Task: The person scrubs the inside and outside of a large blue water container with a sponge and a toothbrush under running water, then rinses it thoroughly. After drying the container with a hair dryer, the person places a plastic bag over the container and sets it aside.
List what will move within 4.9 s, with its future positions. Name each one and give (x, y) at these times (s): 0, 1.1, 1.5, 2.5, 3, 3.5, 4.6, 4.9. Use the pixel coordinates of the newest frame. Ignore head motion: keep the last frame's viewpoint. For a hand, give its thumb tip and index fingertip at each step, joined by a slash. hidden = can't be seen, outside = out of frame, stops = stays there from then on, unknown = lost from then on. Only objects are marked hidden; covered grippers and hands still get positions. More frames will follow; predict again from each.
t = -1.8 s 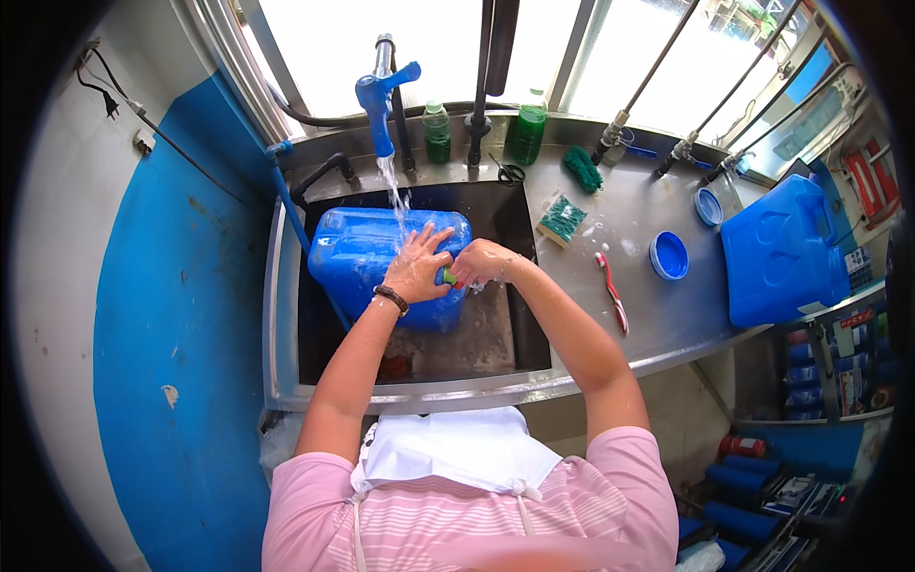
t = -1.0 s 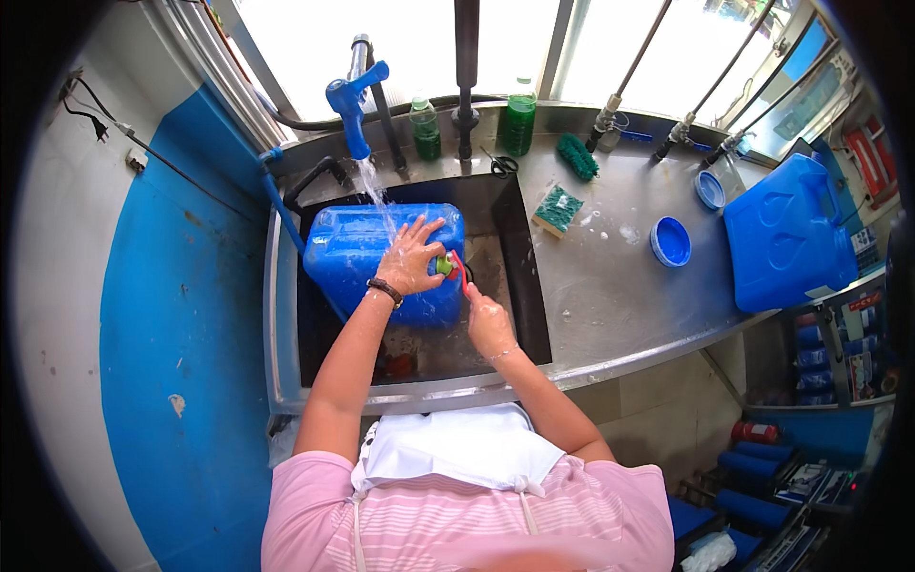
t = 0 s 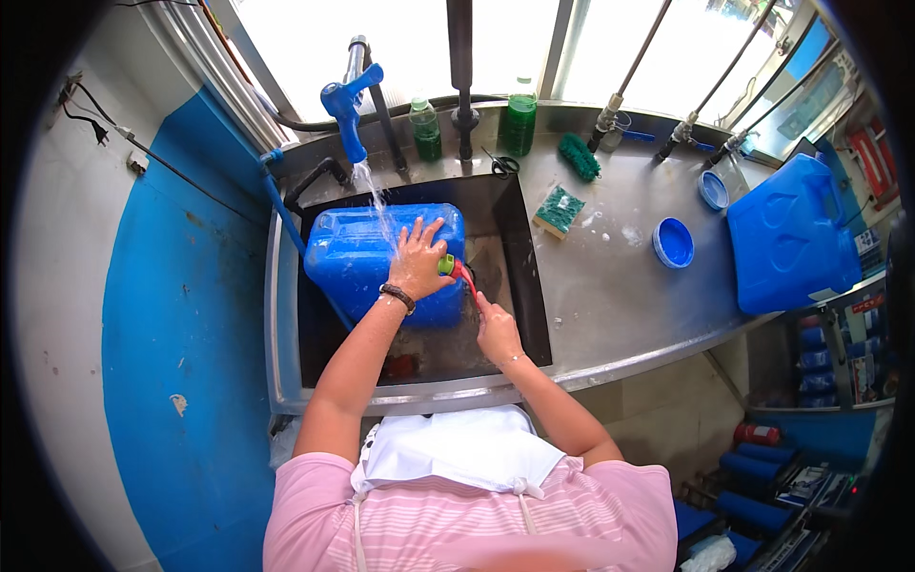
red and white toothbrush: (473, 290) (479, 280) (481, 293) (589, 312) (501, 277) (485, 260) (607, 279) (613, 284)
left hand: (449, 278)/(438, 252) (436, 276)/(439, 246) (439, 277)/(441, 248) (451, 284)/(450, 256) (447, 282)/(445, 261) (445, 285)/(442, 274) stops
right hand: (482, 317)/(479, 290) (499, 309)/(485, 285) (499, 315)/(488, 291) (475, 248)/(474, 254) (527, 309)/(515, 284) (508, 257)/(491, 259) (609, 295)/(605, 286) (543, 213)/(557, 194)

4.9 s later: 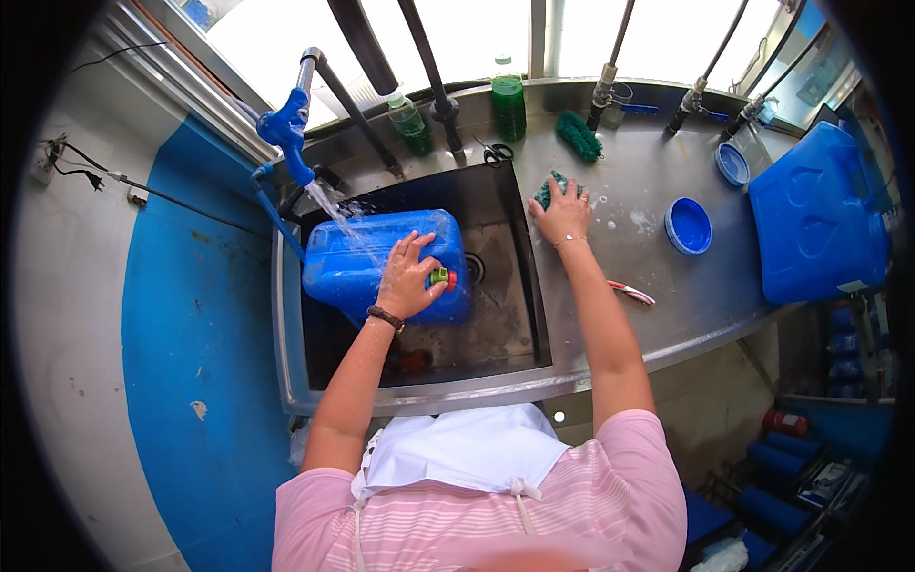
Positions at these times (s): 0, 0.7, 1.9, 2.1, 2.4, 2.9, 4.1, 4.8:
green and yellow sponge: (553, 196) (454, 268) (458, 270) (484, 274) (479, 281) (478, 280) (469, 285) (483, 285)
black-handled scissors: (495, 152) (495, 152) (495, 152) (495, 152) (492, 151) hidden hidden (472, 266)
right hand: (543, 201)/(556, 179) (464, 279)/(448, 269) (456, 267)/(458, 255) (450, 258)/(465, 254) (493, 168)/(492, 149) (491, 273)/(475, 261) (466, 277)/(463, 271) (460, 268)/(453, 271)

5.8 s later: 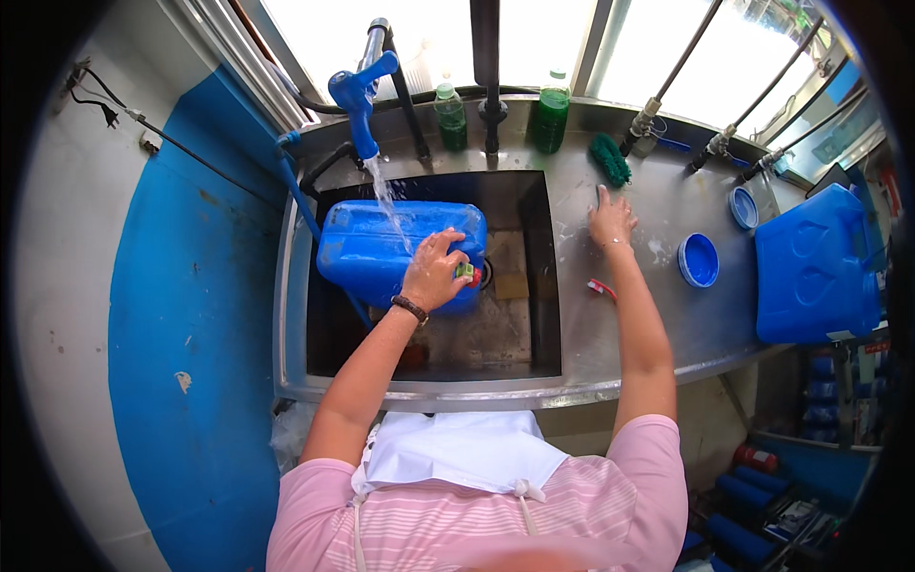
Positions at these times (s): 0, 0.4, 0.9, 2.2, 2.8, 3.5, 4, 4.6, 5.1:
large blue water container with spigot: (397, 253) (387, 254) (407, 258) (383, 247) (404, 252) (418, 256) (419, 254) (398, 254) (418, 249)
left hand: (465, 278)/(464, 265) (459, 272)/(457, 260) (424, 251)/(418, 229) (411, 262)/(418, 249) (479, 290)/(481, 285) (492, 300)/(501, 292) (494, 300)/(502, 293) (473, 307)/(487, 282) (368, 208)/(342, 200)
right hand: (591, 199)/(601, 178) (402, 215)/(397, 202) (466, 259)/(481, 232) (423, 272)/(428, 257) (200, 186)/(198, 156) unknown

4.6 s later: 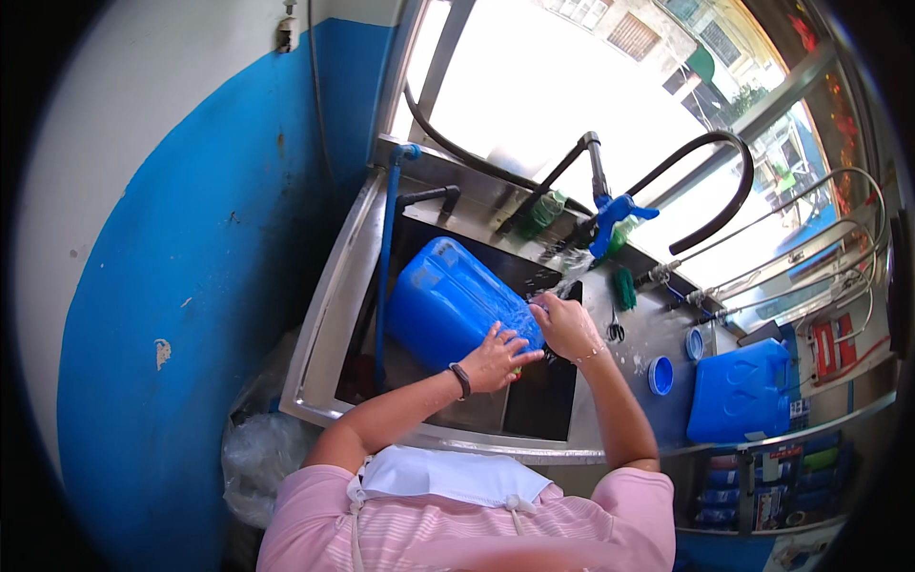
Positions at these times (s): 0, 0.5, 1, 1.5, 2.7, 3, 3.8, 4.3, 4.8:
large blue water container with spigot: (457, 307) (466, 308) (471, 331) (490, 329) (465, 308) (467, 306) (464, 319) (472, 317) (493, 330)
left hand: (514, 374)/(536, 358) (440, 252)/(410, 230) (421, 297)/(391, 273) (450, 311)/(424, 283) (409, 249)/(396, 239) (428, 240)/(414, 222) outside (588, 166)/(633, 148) (532, 309)/(546, 283)
right hand: (530, 308)/(537, 304) (512, 348)/(510, 342) (537, 350)/(520, 350) (558, 320)/(543, 322) (537, 323)/(528, 323) (530, 323)/(526, 325) (537, 347)/(528, 346) (548, 339)/(537, 339) (553, 287)/(550, 279)

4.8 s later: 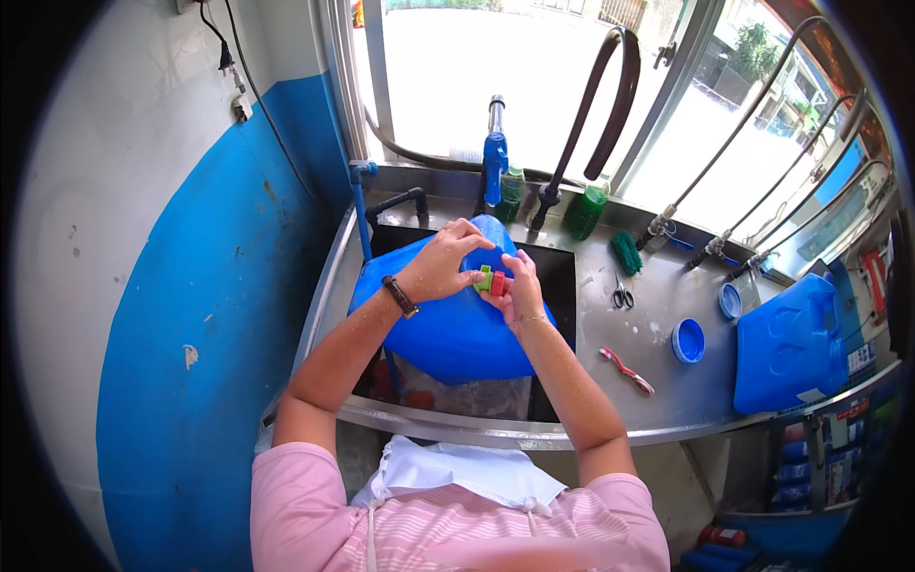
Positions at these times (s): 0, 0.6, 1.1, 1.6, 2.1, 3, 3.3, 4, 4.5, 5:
large blue water container with spigot: (450, 307) (453, 306) (463, 295) (462, 288) (461, 290) (457, 282) (453, 281) (453, 288) (431, 301) (478, 314)
left hand: (480, 280)/(487, 251) (479, 288)/(477, 272) (483, 269)/(479, 255) (492, 253)/(484, 241) (490, 263)/(487, 246) (490, 256)/(484, 241) (492, 261)/(487, 246) (446, 252)/(439, 240) (394, 188)/(386, 193) (458, 149)/(437, 118)
right hand: (504, 256)/(516, 252) (487, 279)/(493, 269) (509, 187)/(523, 160) (517, 196)/(514, 198) (493, 253)/(481, 249) (504, 241)/(500, 213) (580, 291)/(576, 282) (561, 343)/(566, 327) (507, 326)/(507, 314) (514, 365)/(503, 360)

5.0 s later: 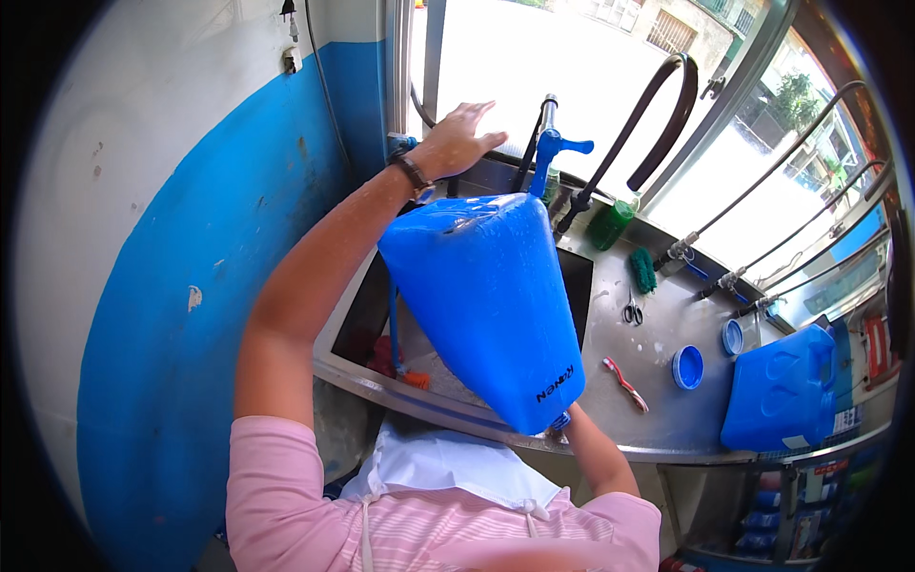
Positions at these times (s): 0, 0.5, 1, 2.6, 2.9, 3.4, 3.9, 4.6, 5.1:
large blue water container with spigot: (490, 305) (495, 312) (455, 308) (602, 303) (691, 332) (716, 398) (729, 384) (765, 376) (767, 379)
red and white toothbrush: (625, 385) (625, 385) (625, 385) (625, 385) (625, 385) (625, 385) (667, 362) (768, 410) (768, 410)
blue faucet lever: (570, 146) (568, 151) (549, 149) stops
left hand: (508, 137)/(490, 105) (598, 162)/(600, 145) (488, 160)/(479, 138) (471, 263)/(475, 254) (548, 321)/(539, 278) (697, 453)/(724, 375) (697, 444)/(728, 384) (738, 425)/(762, 366) (742, 419)/(767, 362)
right hand: (517, 361)/(507, 354) (514, 359)/(504, 353) (507, 359)/(498, 354) (677, 392)/(692, 383) (750, 364)/(759, 351) (722, 304)/(711, 295) (648, 372)/(644, 360) (667, 251)/(658, 233) (669, 250)/(662, 233)

